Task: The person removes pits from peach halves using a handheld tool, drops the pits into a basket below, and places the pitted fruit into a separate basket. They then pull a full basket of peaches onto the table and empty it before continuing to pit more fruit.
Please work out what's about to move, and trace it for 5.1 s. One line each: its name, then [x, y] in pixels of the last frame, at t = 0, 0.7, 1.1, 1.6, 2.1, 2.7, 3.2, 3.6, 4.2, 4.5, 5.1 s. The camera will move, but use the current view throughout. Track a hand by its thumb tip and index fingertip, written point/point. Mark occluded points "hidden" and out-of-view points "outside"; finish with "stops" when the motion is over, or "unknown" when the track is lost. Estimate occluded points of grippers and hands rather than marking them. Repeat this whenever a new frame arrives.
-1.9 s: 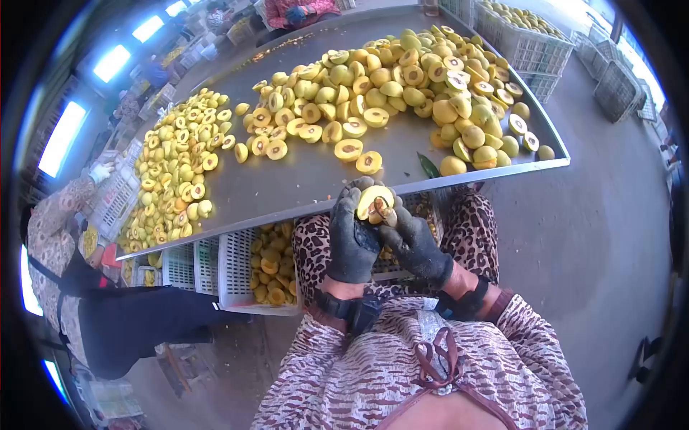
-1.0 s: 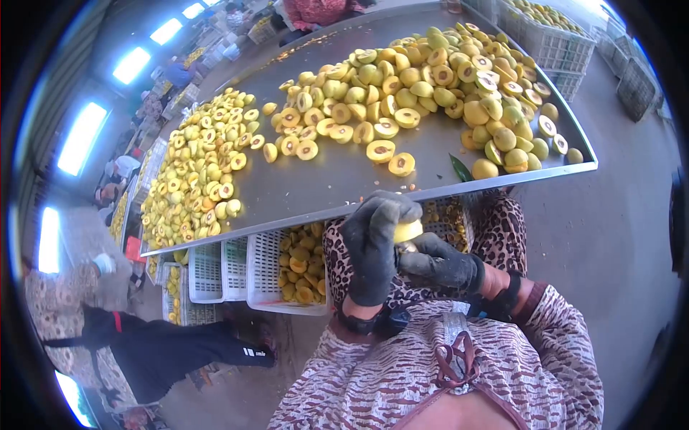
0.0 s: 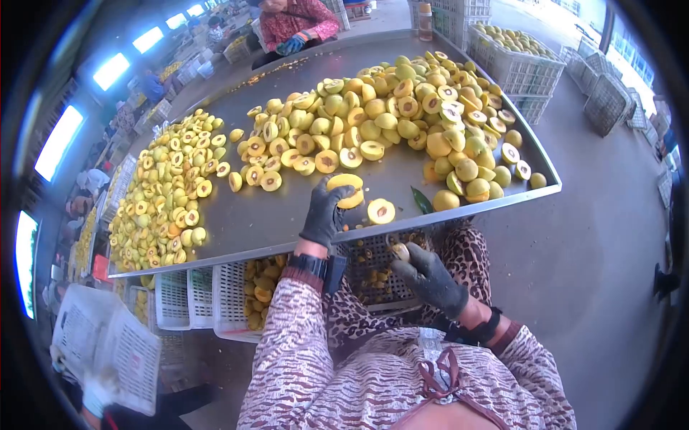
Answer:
small pitting tool: [398, 250] [390, 249] [395, 241] [392, 245] [356, 264] [355, 275] [372, 271] [351, 257] [293, 253] [264, 250] [260, 246]
yellow peach half: [346, 190] [381, 235] [379, 229] [382, 231] [343, 244] [340, 260] [242, 278] hidden hidden hidden hidden
white basket of pitted peach halves: [251, 297] [251, 297] [251, 297] [251, 297] [251, 297] [251, 297] [251, 297] [251, 297] [265, 296] [267, 298] [273, 302]
left hand: [349, 189]/[350, 177] [354, 226]/[375, 213] [348, 222]/[371, 209] [383, 238]/[363, 199] [307, 240]/[322, 220] [298, 234]/[335, 241] [237, 281]/[240, 271] [261, 306]/[241, 302] [242, 332]/[245, 334] [244, 335]/[246, 336] [252, 335]/[250, 334]
right hand: [394, 266]/[401, 263] [384, 262]/[390, 260] [386, 249]/[390, 247] [384, 254]/[374, 240] [353, 279]/[342, 266] [356, 290]/[341, 275] [382, 280]/[386, 281] [352, 267]/[355, 263] [315, 260]/[317, 249] [263, 251]/[264, 247] [260, 257]/[266, 246]

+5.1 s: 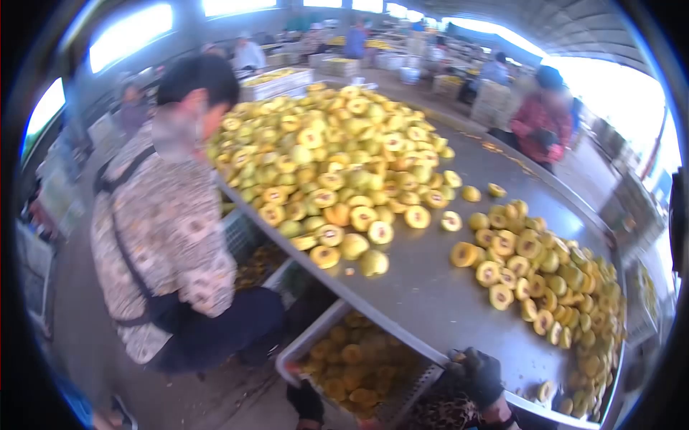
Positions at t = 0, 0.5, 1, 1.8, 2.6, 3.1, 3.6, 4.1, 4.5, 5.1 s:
small pitting tool: [458, 356] [457, 355] [459, 346] [458, 351] [460, 354] [459, 353] [458, 350] [496, 373] [523, 388] [561, 253]
white basket of pitted peach halves: [355, 368] [358, 366] [364, 358] [363, 364] [361, 368] [361, 367] [363, 364] [360, 361] [339, 359] [339, 359]
left hand: [306, 381]/[302, 375] [307, 377]/[297, 370] [309, 372]/[301, 371] [307, 376]/[300, 372] [307, 379]/[299, 376] [307, 378]/[299, 373] [307, 376]/[299, 373] [307, 373]/[301, 375] [328, 368]/[303, 356] [481, 234]/[465, 216]
right hand: [449, 367]/[463, 361] [448, 362]/[462, 360] [455, 352]/[466, 350] [458, 357]/[469, 357] [456, 361]/[468, 358] [455, 359]/[465, 358] [457, 358]/[466, 358] [446, 365]/[453, 357] [516, 393]/[525, 391] [560, 257]/[561, 247]

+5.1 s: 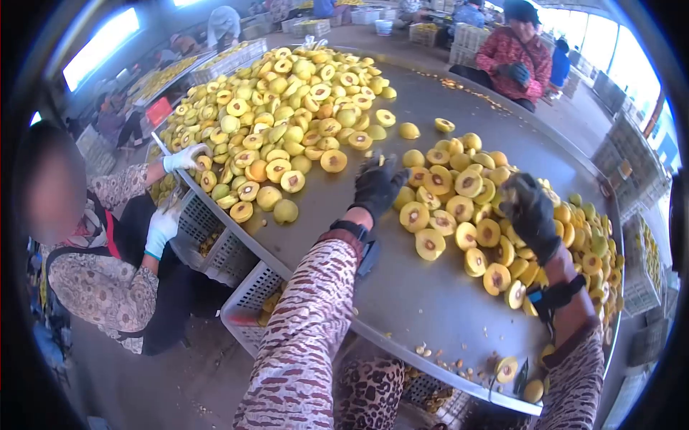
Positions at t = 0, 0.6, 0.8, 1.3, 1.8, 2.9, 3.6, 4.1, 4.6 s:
small pitting tool: [510, 196] [519, 265] [520, 288] [517, 340] [511, 353] hidden [488, 418] [469, 413] [459, 424]
bunch of yellow peach halves: [458, 213] [457, 228] [456, 272] [461, 327] [470, 321] stops
yellow peach half: hidden hidden hidden hidden hidden [420, 241] [490, 413] [479, 415] [399, 403]
left hand: [407, 174]/[391, 156] [436, 192]/[427, 177] [442, 243]/[438, 228] [453, 293]/[452, 276] [452, 159]/[436, 144] [424, 242]/[423, 232] [484, 401]/[504, 394] [475, 398]/[490, 399] [371, 384]/[409, 379]
right hand: [509, 201]/[508, 187] [479, 182]/[481, 170] [479, 221]/[478, 206] [511, 339]/[525, 320] [510, 347]/[522, 324] [521, 340]/[533, 328] outside/[480, 419] [461, 422]/[453, 417] outside/[446, 428]

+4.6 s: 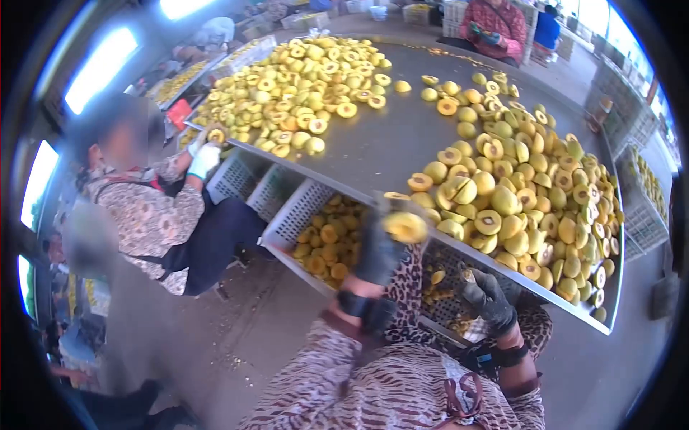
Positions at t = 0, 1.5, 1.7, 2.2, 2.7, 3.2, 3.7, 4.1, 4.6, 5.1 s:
small pitting tool: [468, 275] [438, 233] [437, 241] [454, 235] [457, 244] [461, 253] [464, 263] [457, 273] [452, 291] [460, 278]
yellow peach half: [396, 198] [424, 218] [424, 218] [438, 223] [422, 208] [449, 219] [468, 244] [463, 252] [444, 251] hidden
left hand: [380, 200]/[409, 205] [397, 196]/[422, 201] [397, 193]/[424, 200] [428, 211]/[446, 201] [411, 197]/[428, 189] [442, 203]/[458, 205] [472, 218]/[484, 234] [451, 203]/[467, 233] [423, 208]/[447, 231] [427, 182]/[411, 171]
right hand: [467, 285]/[460, 286] [436, 246]/[439, 243] [429, 255]/[436, 242] [452, 240]/[446, 249] [440, 228]/[433, 235] [447, 258]/[459, 241] [459, 266]/[449, 262] [453, 276]/[441, 287] [448, 306]/[433, 286] [458, 284]/[449, 295]

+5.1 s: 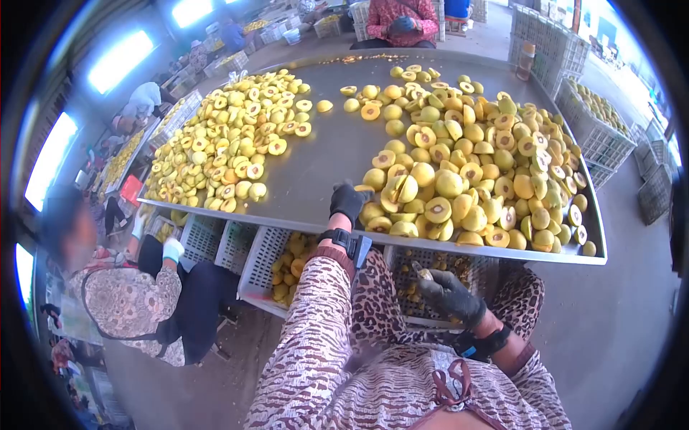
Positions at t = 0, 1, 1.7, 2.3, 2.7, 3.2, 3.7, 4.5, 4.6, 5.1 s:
small pitting tool: [423, 273] [424, 254] [422, 272] [421, 286] [438, 264] [419, 239] [425, 249] [420, 252] stops
yellow peach half: [363, 191] [417, 242] [443, 264] [405, 246] hidden hidden hidden hidden hidden hidden
yellow peach half: [375, 178] [375, 178] [375, 178] [375, 178] [376, 176] [393, 215] [411, 237] [408, 236] [410, 235] [401, 243]
left hand: [369, 191]/[352, 186] [385, 223]/[411, 223] [434, 235]/[443, 248] [368, 222]/[408, 232] [387, 183]/[369, 167] [366, 207]/[400, 203] [396, 229]/[414, 220] [389, 236]/[413, 226] [381, 234]/[408, 220] [377, 232]/[403, 221]
right hand: [422, 280]/[419, 292] [419, 262]/[416, 251] [445, 281]/[434, 301] [423, 302]/[416, 298] [430, 277]/[436, 272] [419, 259]/[415, 240] [419, 263]/[416, 255] [419, 264]/[418, 262] stops

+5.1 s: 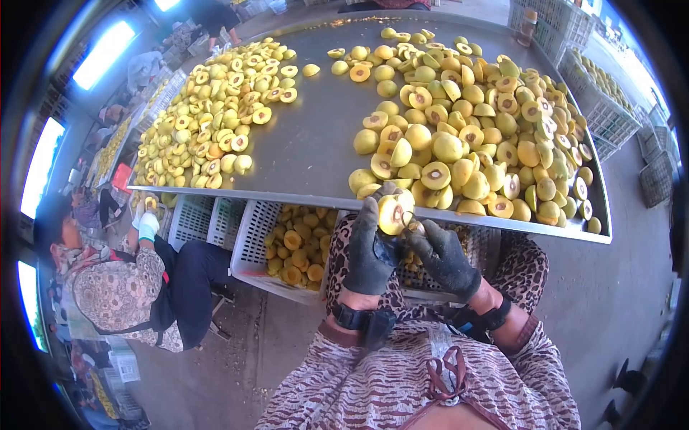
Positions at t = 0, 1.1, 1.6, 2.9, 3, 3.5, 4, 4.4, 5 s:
small pitting tool: [413, 225] [418, 219] [468, 227] [458, 260] [441, 262] hidden hidden hidden hidden
yellow peach half: [395, 212] [412, 211] [477, 218] [424, 218] [323, 211] hidden hidden hidden hidden
white basket of unpitted peach halves: hidden [561, 306] [561, 306] [561, 306] [561, 306] [561, 306] [547, 302] [540, 315] [537, 324]
left hand: [366, 202]/[396, 188] [383, 188]/[408, 184] [470, 223]/[455, 188] [356, 168]/[401, 185] [267, 179]/[305, 184] [529, 223]/[535, 206] [566, 231]/[568, 227] [563, 226]/[565, 222] [556, 225]/[564, 220]
right hand: [411, 239]/[416, 237] [411, 232]/[414, 210] [458, 242]/[458, 227] [455, 284]/[454, 274] [435, 273]/[442, 272] [569, 314]/[571, 312] [538, 382]/[538, 379] [508, 382]/[512, 379] [485, 358]/[482, 361]

